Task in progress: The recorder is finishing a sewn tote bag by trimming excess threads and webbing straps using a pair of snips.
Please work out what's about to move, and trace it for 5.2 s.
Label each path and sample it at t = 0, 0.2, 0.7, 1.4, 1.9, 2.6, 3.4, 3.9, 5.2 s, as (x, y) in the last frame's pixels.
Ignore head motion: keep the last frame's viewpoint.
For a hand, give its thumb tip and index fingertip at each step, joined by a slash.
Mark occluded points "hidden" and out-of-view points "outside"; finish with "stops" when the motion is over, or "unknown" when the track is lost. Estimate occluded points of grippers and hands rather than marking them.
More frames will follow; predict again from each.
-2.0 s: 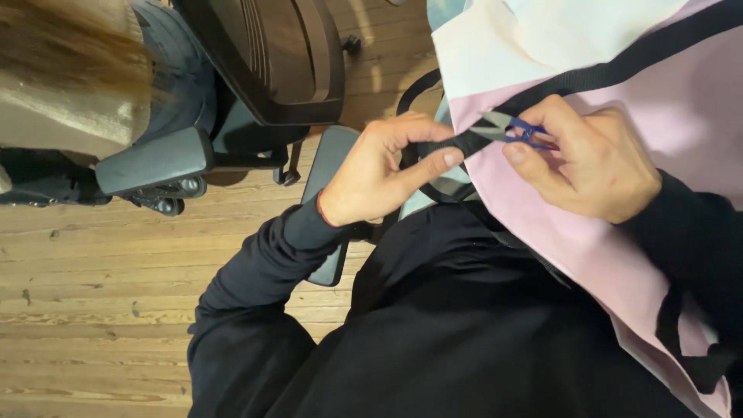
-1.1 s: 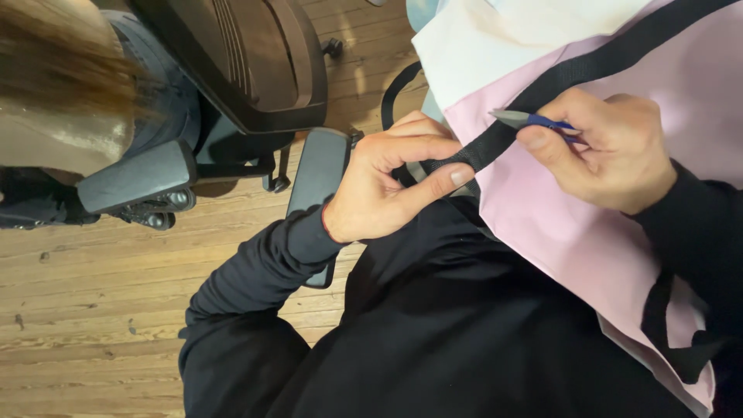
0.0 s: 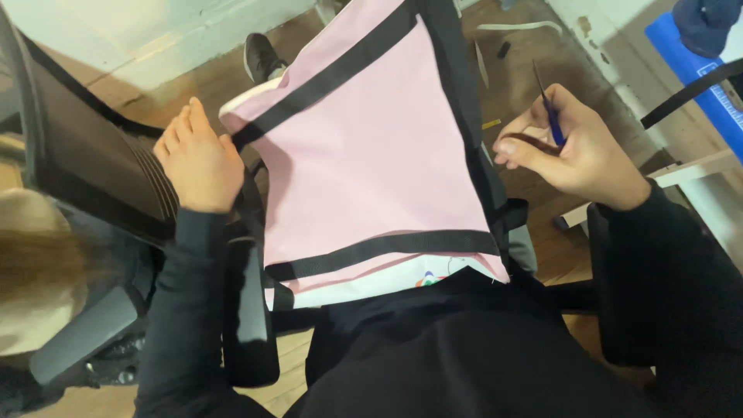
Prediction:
pink, blue and white tote bag with black straps: (371, 157) (389, 172) (382, 183) (405, 181) (395, 162) (383, 150) (389, 157) (400, 168) (401, 190)
blue-handled thread snips: (550, 113) (574, 121) (538, 201) (541, 190) (543, 184) (520, 182) (581, 217) (590, 143) (522, 198)
left hand: (232, 136)/(209, 109) (323, 168)/(312, 126) (494, 263)/(485, 238) (488, 204)/(499, 194) (485, 180)/(502, 168) (478, 178)/(497, 166) (436, 182)/(460, 143) (499, 180)/(499, 184) (497, 208)/(501, 203)
right hand: (508, 147)/(539, 134) (527, 162)/(562, 150) (508, 243)/(538, 219) (550, 193)/(562, 194) (548, 200)/(566, 183) (514, 202)/(539, 179) (525, 241)/(571, 220) (532, 183)/(573, 176) (523, 205)/(542, 208)

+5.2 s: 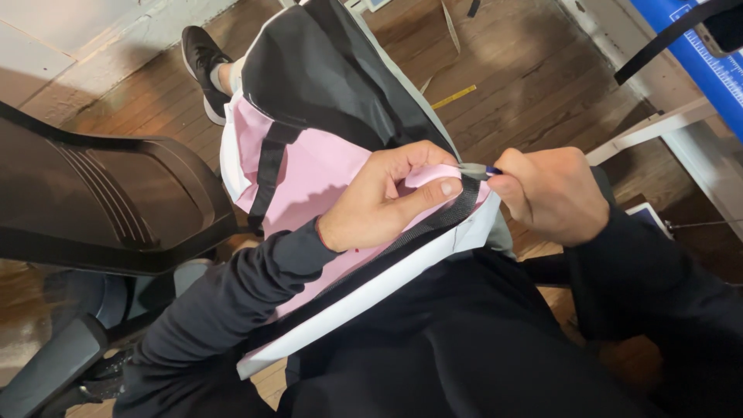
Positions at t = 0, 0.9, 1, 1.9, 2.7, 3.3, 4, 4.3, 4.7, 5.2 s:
pink, blue and white tote bag with black straps: (348, 180) (349, 171) (349, 173) (348, 161) (340, 165) (336, 177) (318, 183) (266, 184) (148, 196) (73, 135)
blue-handled thread snips: (486, 172) (528, 142) (523, 153) (513, 167) (549, 196) (470, 280) (548, 118) (436, 124) (335, 252) (333, 12)
left hand: (454, 191)/(460, 183) (448, 183)/(454, 176) (451, 178)/(455, 165) (390, 183)/(395, 109) (414, 220)/(420, 202) (275, 89)/(256, 114) (216, 114)/(214, 89) (53, 68)/(45, 9) outside outside
right hand: (488, 180)/(509, 181) (522, 151)/(510, 169) (496, 166)/(498, 168) (468, 191)/(483, 183) (513, 226)/(528, 184) (483, 272)/(464, 240) (474, 192)/(505, 185) (394, 167)/(431, 159) (289, 223)/(347, 210) (300, 40)/(294, 10)

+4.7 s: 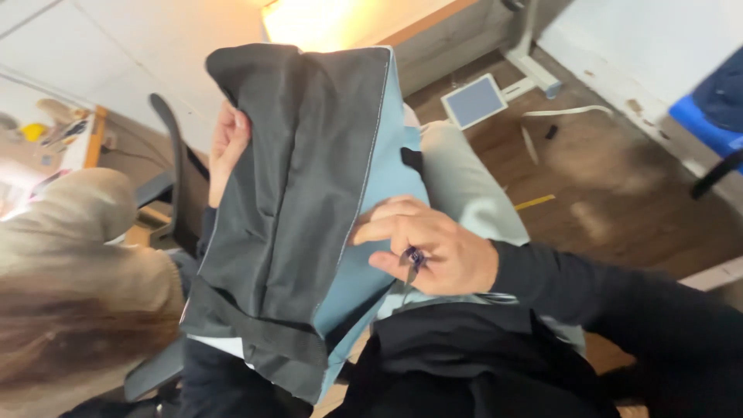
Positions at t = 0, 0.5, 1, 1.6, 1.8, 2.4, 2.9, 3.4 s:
pink, blue and white tote bag with black straps: (308, 215) (252, 189) (277, 137) (428, 162) (479, 236) (457, 284) (459, 231) (442, 178)
blue-handled thread snips: (413, 260) (430, 128) (480, 29) outside (715, 17) (522, 319) (503, 162) (466, 82)
left hand: (247, 115)/(256, 110) (117, 58)/(124, 37) (97, 87)/(86, 47) (192, 147)/(176, 113) (246, 147)/(183, 58) (437, 265)/(427, 205) (406, 119)/(415, 109) (415, 102)/(418, 100)
right hand: (387, 238)/(426, 232) (406, 143)/(405, 126) (434, 65)/(457, 46) (630, 36)/(726, 3) (596, 65)/(683, 46) (517, 263)/(548, 276) (482, 175)/(491, 161) (444, 117)/(466, 96)

